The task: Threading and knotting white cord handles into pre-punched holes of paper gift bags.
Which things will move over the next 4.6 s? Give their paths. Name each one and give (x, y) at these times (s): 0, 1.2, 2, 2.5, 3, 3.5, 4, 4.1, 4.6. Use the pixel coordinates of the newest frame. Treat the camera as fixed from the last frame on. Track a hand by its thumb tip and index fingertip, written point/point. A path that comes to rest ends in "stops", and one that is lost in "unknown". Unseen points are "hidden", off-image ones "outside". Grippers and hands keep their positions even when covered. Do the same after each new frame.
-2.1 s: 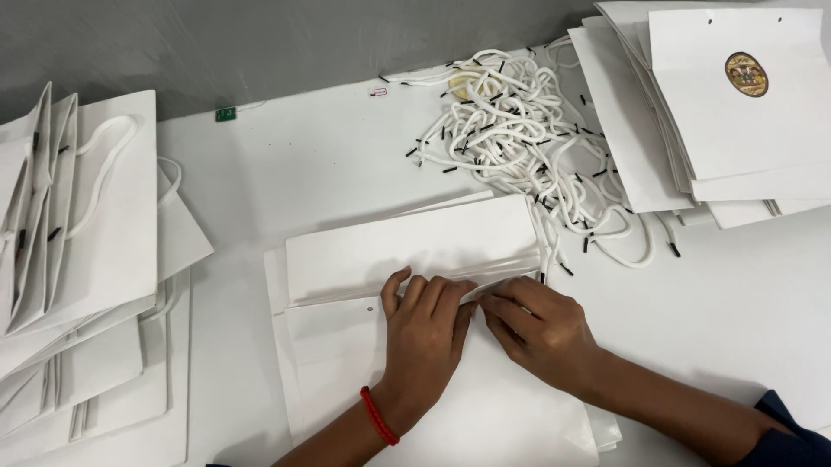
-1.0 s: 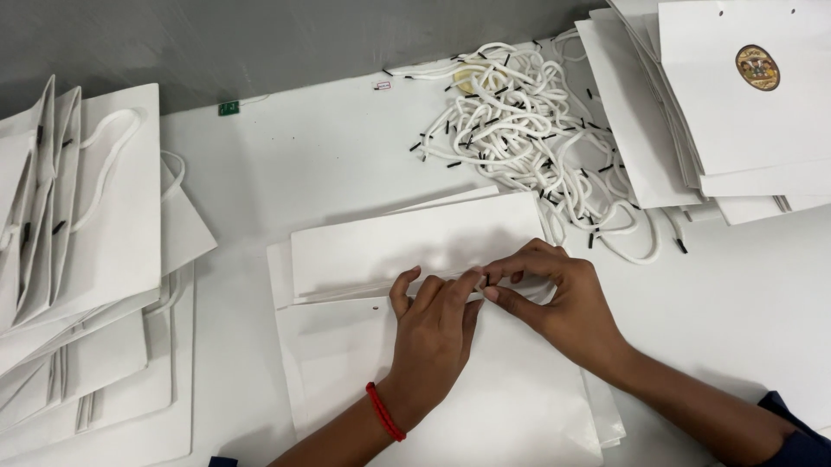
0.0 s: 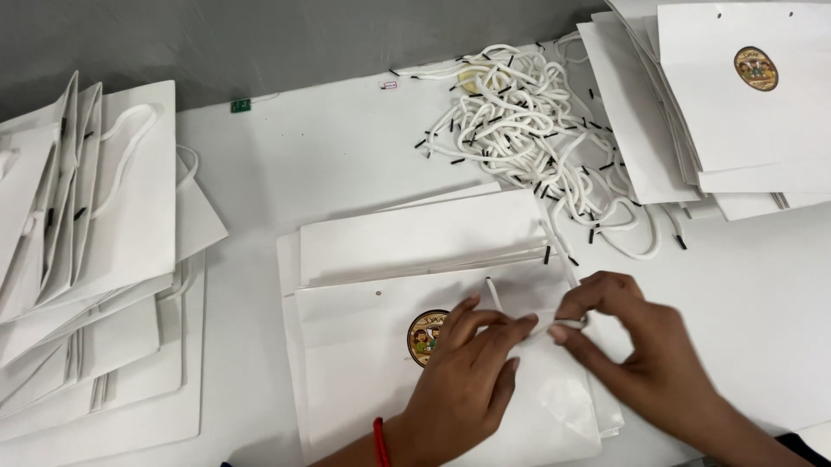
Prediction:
white cord handle with black tips: (535, 324) (482, 286) (392, 316) (491, 298) (495, 304) (494, 303) (384, 311) (491, 304) (486, 294)
left hand: (509, 363)/(529, 323) (380, 314)/(369, 280) (380, 316)/(373, 288) (379, 318)/(373, 290) (377, 315)/(377, 310) (379, 318)/(378, 315) (376, 315)/(370, 306) (377, 315)/(369, 306) (372, 312)/(370, 281)
right hand: (557, 336)/(566, 320) (425, 334)/(401, 316) (401, 311)/(391, 304) (402, 326)/(384, 316) (398, 318)/(395, 313) (391, 320)/(381, 301) (381, 327)/(401, 318) (397, 327)/(408, 321) (397, 335)/(399, 318)

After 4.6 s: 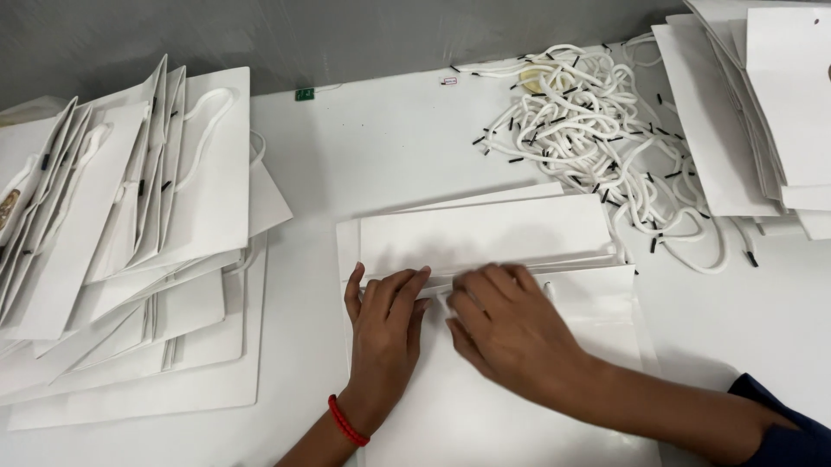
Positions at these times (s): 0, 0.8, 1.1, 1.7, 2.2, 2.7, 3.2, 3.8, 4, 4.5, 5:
white paper gift bag with round logo: (496, 353) (461, 234) (490, 245) (487, 267) (487, 252) (485, 251) (484, 249) (483, 257) stops
white cord handle with black tips: (548, 292) (473, 261) (463, 246) (486, 280) hidden hidden hidden hidden hidden hidden hidden
white cord handle with black tips: hidden hidden hidden (671, 256) (671, 256) (679, 260) (680, 236) (645, 218) (633, 209) (624, 212) (635, 214)
left hand: (424, 301)/(426, 269) (527, 422)/(533, 401) (532, 392)/(539, 352) (517, 334)/(519, 326) (544, 276)/(506, 274) (543, 278)/(510, 277) (539, 277)/(506, 277) (536, 286)/(505, 286) (534, 289)/(502, 292) (537, 288)/(501, 292) (530, 283)/(511, 286)
right hand: (452, 325)/(456, 308) (549, 256)/(532, 220) (571, 315)/(529, 278) (627, 340)/(572, 296) (650, 276)/(653, 260) (641, 284)/(645, 270) (667, 284)/(647, 265) (572, 284)/(578, 278) (568, 280)/(580, 291) (561, 289)/(579, 298) (553, 285)/(566, 290)

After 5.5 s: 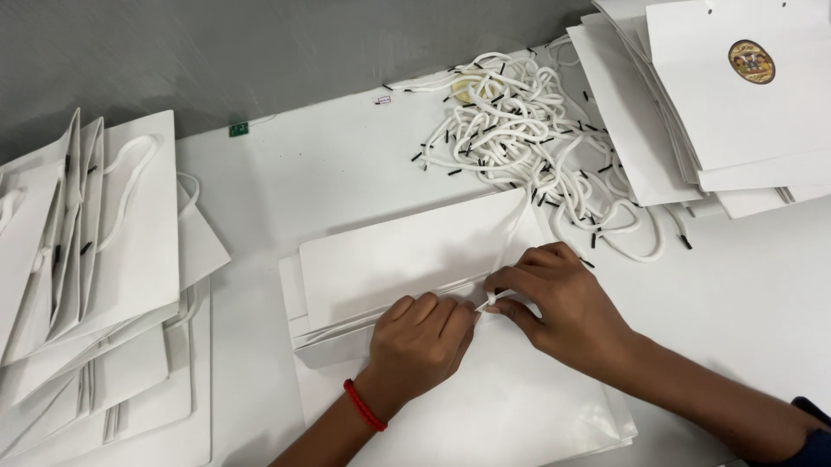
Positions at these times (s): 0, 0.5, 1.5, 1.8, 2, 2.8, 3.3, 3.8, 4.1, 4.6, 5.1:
white paper gift bag with round logo: (426, 275) (429, 274) (434, 279) (444, 288) (455, 303) (447, 301) (447, 301) (446, 305) (448, 308) (440, 297) (452, 277)
white cord handle with black tips: hidden hidden hidden (444, 302) (437, 314) (434, 308) (434, 308) (428, 313) (428, 314) (428, 305) hidden
white cord handle with black tips: (509, 244) (519, 241) (580, 386) (715, 418) (588, 439) (480, 464) hidden hidden hidden (497, 390) (484, 366)
left hand: (473, 310)/(459, 316) (474, 312)/(459, 323) (478, 320)/(468, 319) (479, 360)/(485, 345) (554, 431)/(553, 367) (486, 449)/(469, 440) (463, 432)/(459, 380) (399, 434)/(398, 424) (391, 427)/(394, 410) (375, 366)/(381, 343) (398, 344)/(415, 323)
right hand: (495, 309)/(495, 294) (496, 315)/(494, 293) (581, 408)/(569, 405) (736, 422)/(725, 428) (601, 444)/(585, 435) outside/(507, 423) (484, 466)/(468, 455) outside/(441, 452) outside/(441, 454) (442, 453)/(429, 441) (422, 344)/(429, 347)

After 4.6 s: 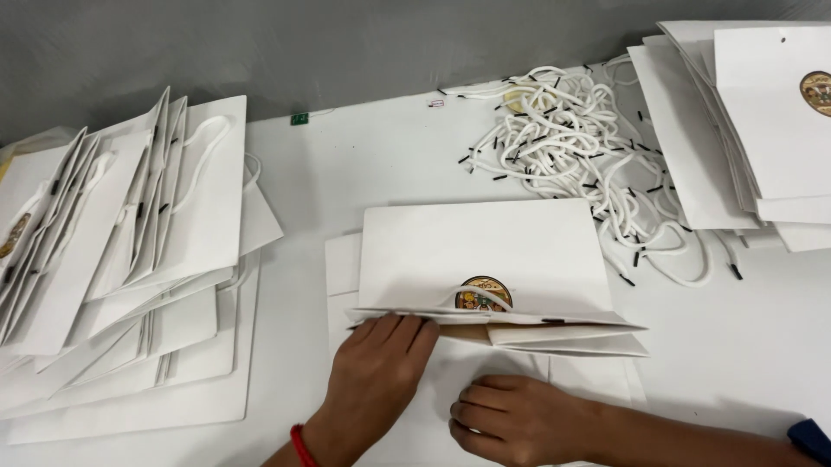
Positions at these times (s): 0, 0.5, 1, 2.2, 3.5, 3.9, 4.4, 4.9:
white paper gift bag with round logo: (487, 285) (499, 268) (496, 264) (512, 279) (512, 276) (514, 286) (501, 290) (266, 269)
white cord handle with black tips: (474, 292) hidden hidden (501, 293) (491, 283) (502, 294) (487, 308) (246, 258)
white cord handle with black tips: (548, 367) (580, 323) (575, 331) (524, 422) (461, 385) (495, 444) (497, 455) (362, 391)
left hand: (415, 344)/(424, 323) (438, 328)/(458, 309) (439, 337)/(454, 320) (461, 361)/(457, 350) (441, 344)/(458, 319) (367, 338)/(374, 328) (380, 365)/(348, 315) (176, 377)/(167, 346)
right hand: (472, 437)/(461, 424) (465, 327)/(472, 331) (464, 347)/(459, 340) (479, 361)/(470, 351) (479, 436)/(454, 403) (665, 327)/(676, 298) (664, 348)/(663, 321) (601, 336)/(591, 325)

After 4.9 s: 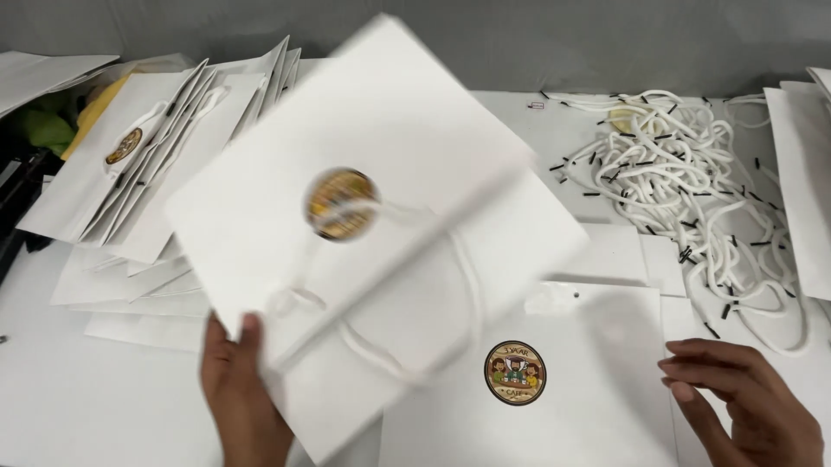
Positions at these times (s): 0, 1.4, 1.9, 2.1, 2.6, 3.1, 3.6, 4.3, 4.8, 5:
white paper gift bag with round logo: (370, 233) (285, 140) stops
white paper gift bag with round logo: (526, 370) (559, 361) (551, 363) (549, 363) (551, 366) (548, 356) (547, 357) (549, 363) stops
white cord handle with black tips: (344, 218) hidden (281, 83) stops
white cord handle with black tips: hidden (712, 293) (727, 309) (723, 330) (686, 286) (693, 288) (692, 283) (682, 294) (655, 333) (686, 338)
left hand: (253, 314)/(245, 283) (510, 361)/(510, 291) (607, 351)/(606, 293) (608, 347)/(611, 300) (600, 336)/(602, 309) (596, 329)/(597, 309) (593, 330)/(598, 319) (590, 330)/(602, 313) (590, 329)/(605, 312) (620, 367)/(667, 342)
right hand: (678, 387)/(670, 372) (748, 374)/(732, 327) (727, 375)/(731, 365) (766, 433)/(760, 409) (633, 327)/(622, 314) (622, 333)/(617, 320) (623, 331)/(611, 306) (641, 322)/(649, 312) (606, 391)/(615, 386) (657, 398)/(662, 376)

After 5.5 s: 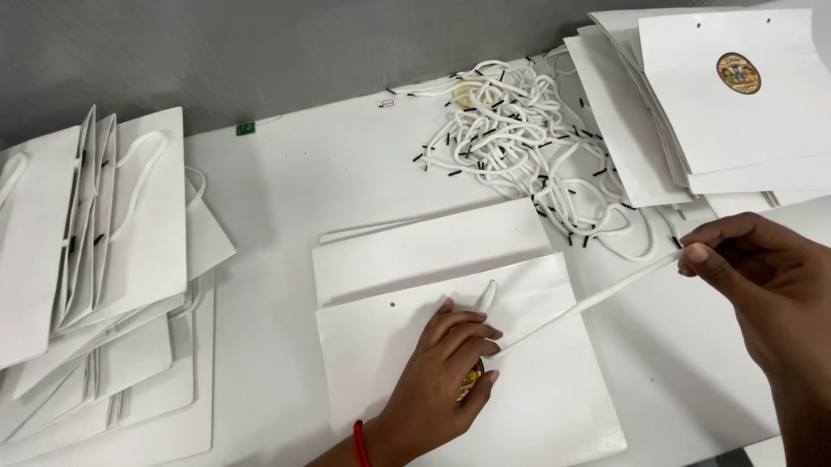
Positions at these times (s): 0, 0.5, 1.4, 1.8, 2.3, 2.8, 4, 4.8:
white cord handle with black tips: (558, 318) (486, 292) (487, 295) (398, 313) (395, 322) (390, 318) (501, 334) (481, 403)
left hand: (496, 376)/(499, 357) (406, 330)/(381, 290) (388, 327)/(391, 312) (390, 327)/(391, 317) (399, 328)/(394, 335) (395, 330)/(391, 331) (378, 329)/(385, 320) (390, 340)/(389, 336)
right hand: (687, 253)/(684, 241) (476, 348)/(459, 341) (415, 334)/(397, 319) (403, 318)/(394, 298) (405, 318)/(394, 312) (398, 324)/(402, 316) (406, 386)/(418, 385) (445, 342)/(447, 312)

